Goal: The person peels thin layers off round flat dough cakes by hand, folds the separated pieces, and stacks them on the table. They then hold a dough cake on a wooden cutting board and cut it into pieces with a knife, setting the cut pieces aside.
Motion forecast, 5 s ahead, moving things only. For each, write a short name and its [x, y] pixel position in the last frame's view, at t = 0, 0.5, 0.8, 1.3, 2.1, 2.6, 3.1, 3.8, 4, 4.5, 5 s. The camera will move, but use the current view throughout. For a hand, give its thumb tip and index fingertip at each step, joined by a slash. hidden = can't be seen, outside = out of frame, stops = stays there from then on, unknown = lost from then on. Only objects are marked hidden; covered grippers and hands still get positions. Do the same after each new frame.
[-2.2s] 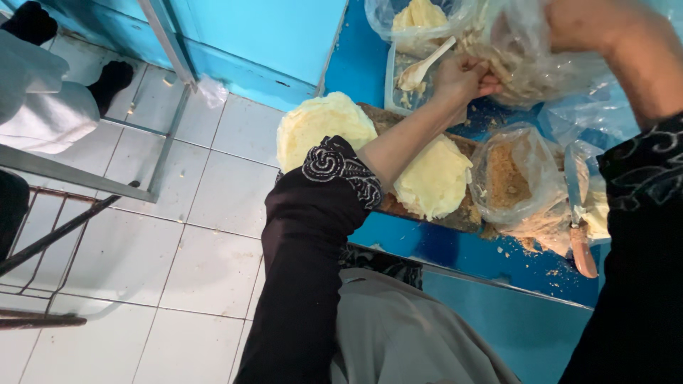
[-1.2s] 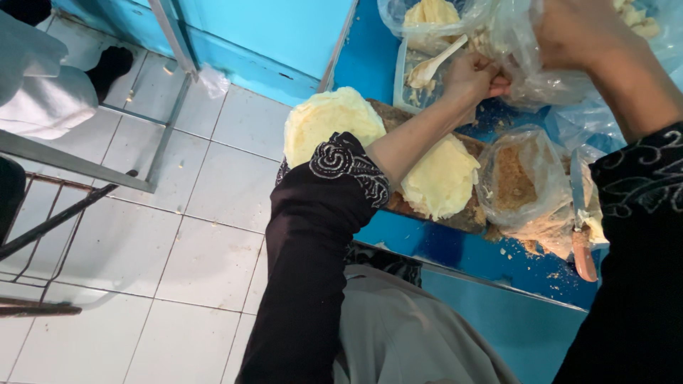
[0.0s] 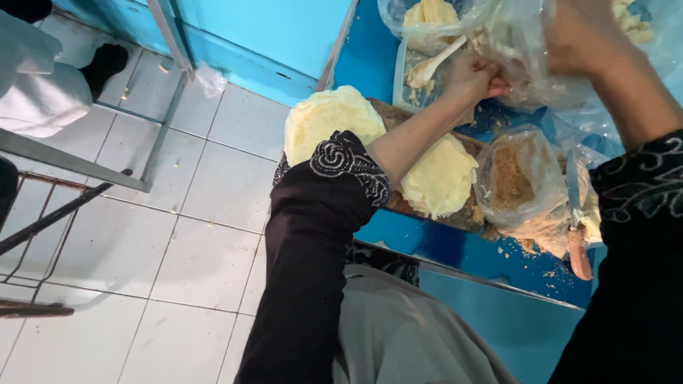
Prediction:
small folded dough piece: hidden hidden hidden [394, 54] [377, 76] [384, 82] stops
large plastic bag of folded dough pieces: [534, 55] [551, 53] [574, 85] stops
left hand: [499, 58]/[503, 64] [499, 59]/[503, 60] [490, 72]/[487, 73] [337, 54]/[343, 57] [366, 76]/[364, 62] [386, 188]/[395, 172] [381, 195]/[390, 185] [409, 180]/[408, 167] [400, 178]/[397, 164] [395, 194]/[409, 180] [420, 227]/[414, 186]
right hand: [531, 47]/[544, 25] [585, 49]/[597, 35] [622, 72]/[633, 62] [396, 69]/[404, 65] [456, 168]/[462, 153] [426, 223]/[434, 203] [436, 170]/[433, 165] [454, 167]/[463, 162] [446, 160]/[460, 159] [454, 148]/[455, 138] [425, 138]/[434, 132]

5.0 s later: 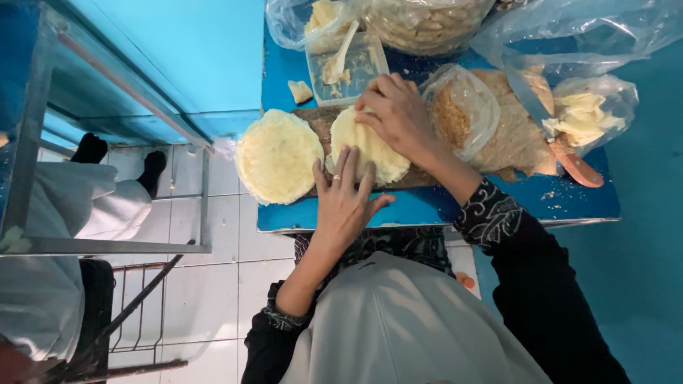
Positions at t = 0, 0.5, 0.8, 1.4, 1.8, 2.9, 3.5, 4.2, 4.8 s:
thick stack of round dough wrappers: [280, 157] [280, 157] [280, 157] [271, 150] [297, 169] [352, 196] [348, 193] [356, 196] [370, 196]
left hand: [392, 197]/[369, 163] [387, 191]/[367, 166] [381, 192]/[364, 161] [235, 170]/[231, 156] [276, 190]/[290, 173] [345, 216]/[354, 201] [357, 233]/[355, 206] [357, 233]/[355, 195] [362, 228]/[363, 198]
right hand: [358, 118]/[362, 110] [386, 130]/[384, 127] [379, 119]/[375, 111] [291, 156]/[286, 145] [337, 209]/[318, 194] [372, 201]/[372, 187] [360, 214]/[364, 204] [365, 198]/[366, 189] [379, 203]/[382, 186]

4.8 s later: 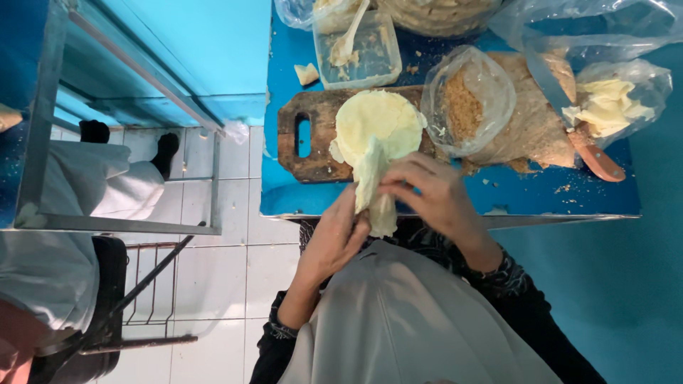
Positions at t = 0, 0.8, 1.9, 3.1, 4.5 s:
thick stack of round dough wrappers: [372, 183] [341, 171] [321, 160] [288, 208] [301, 208]
thin round dough wrapper: hidden hidden [360, 147] [414, 122] [383, 131]
left hand: [364, 217]/[366, 186] [328, 196]/[324, 172] [323, 182]/[293, 148] [270, 214]/[249, 168] [287, 210]/[269, 170]
right hand: [383, 191]/[385, 174] [365, 202]/[376, 181] [370, 140]/[364, 139] [410, 100]/[403, 101] [392, 106]/[395, 100]

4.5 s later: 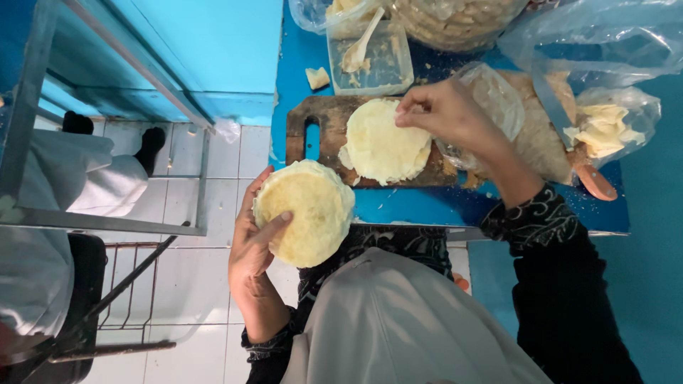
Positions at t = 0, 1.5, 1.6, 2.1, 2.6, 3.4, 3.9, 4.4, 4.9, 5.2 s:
thick stack of round dough wrappers: [304, 213] [310, 189] [299, 189] [299, 189] [299, 189] [309, 170] [332, 161] [342, 164] stops
left hand: [291, 215]/[273, 172] [334, 181]/[318, 139] [375, 186]/[361, 141] [399, 197]/[387, 145] [404, 190]/[405, 143] [410, 309]/[437, 293] [322, 198]/[338, 179] [325, 203]/[342, 184] [339, 202]/[351, 191] [328, 195]/[342, 181]
right hand: [400, 116]/[403, 110] [392, 171]/[397, 164] [393, 174]/[395, 163] [374, 104]/[381, 94] [390, 102]/[377, 87] [348, 186]/[343, 175] [362, 223]/[353, 198] [353, 218]/[358, 205] [357, 206]/[357, 199] [364, 190]/[360, 185]

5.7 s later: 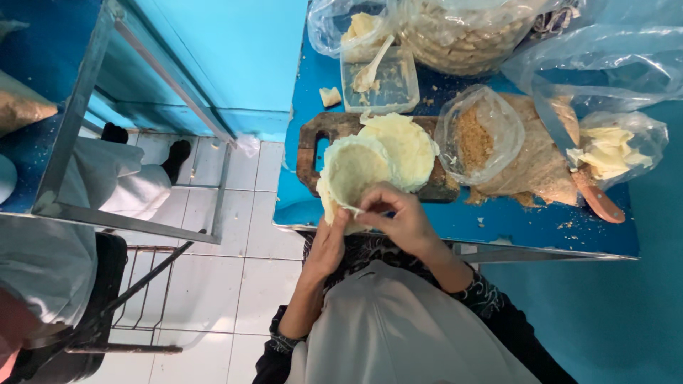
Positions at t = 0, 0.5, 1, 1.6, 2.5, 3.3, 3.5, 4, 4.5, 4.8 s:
thick stack of round dough wrappers: [354, 176] [362, 190] [352, 195] [349, 190] [349, 196] [344, 206] [357, 225] [352, 216] [290, 216] [280, 204]
thin round dough wrapper: [348, 209] [361, 218] [372, 212] [357, 196] [372, 191] [386, 200] [377, 217] [388, 205] [440, 183] [461, 113]
left hand: [344, 212]/[354, 200] [357, 214]/[363, 207] [341, 204]/[353, 192] [351, 213]/[334, 180] [352, 212]/[325, 181] [332, 210]/[327, 198] [358, 233]/[331, 193] [343, 206]/[339, 193] [253, 217]/[249, 209] [243, 208]/[244, 199]
right hand: [360, 219]/[364, 210] [367, 218]/[368, 212] [389, 199]/[391, 193] [358, 205]/[362, 200] [368, 187]/[373, 184] [379, 205]/[389, 172] [364, 200]/[378, 189] [395, 192]/[401, 182] [469, 157]/[473, 149] [454, 112]/[457, 107]

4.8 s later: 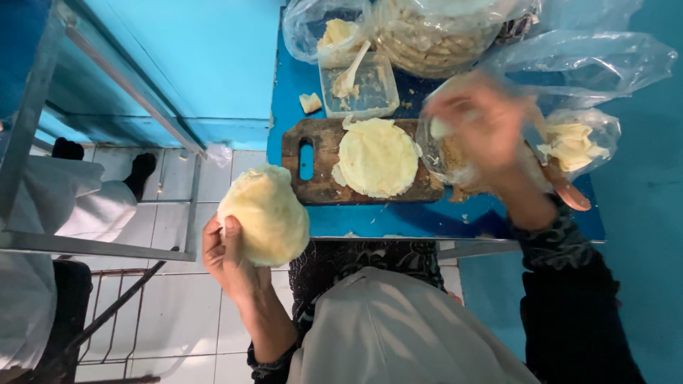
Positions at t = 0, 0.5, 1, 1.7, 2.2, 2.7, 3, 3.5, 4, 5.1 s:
thick stack of round dough wrappers: [265, 215] [264, 215] [285, 207] [312, 189] [325, 189] [326, 183] [317, 196] [311, 223] [267, 217] [293, 213]
thin round dough wrapper: [446, 115] [377, 156] [378, 155] [376, 152] [376, 152] [376, 152] [376, 152] [376, 152] hidden hidden
thin round dough wrapper: hidden hidden hidden hidden hidden [344, 187] [353, 178] [390, 178] [375, 156] [379, 158]
left hand: [226, 222]/[226, 212] [225, 216]/[228, 208] [244, 203]/[250, 194] [277, 200]/[299, 179] [299, 194]/[313, 163] [343, 212]/[309, 159] [315, 205]/[311, 181] [281, 224]/[283, 204] [246, 226]/[240, 208] [269, 219]/[270, 199]
right hand: [437, 115]/[439, 109] [382, 189]/[377, 183] [374, 184]/[377, 175] [337, 234]/[340, 213] [331, 223]/[334, 211] [358, 188]/[353, 181] [377, 170]/[367, 160] [427, 158]/[412, 148] [390, 176]/[377, 168] [403, 144]/[413, 140]

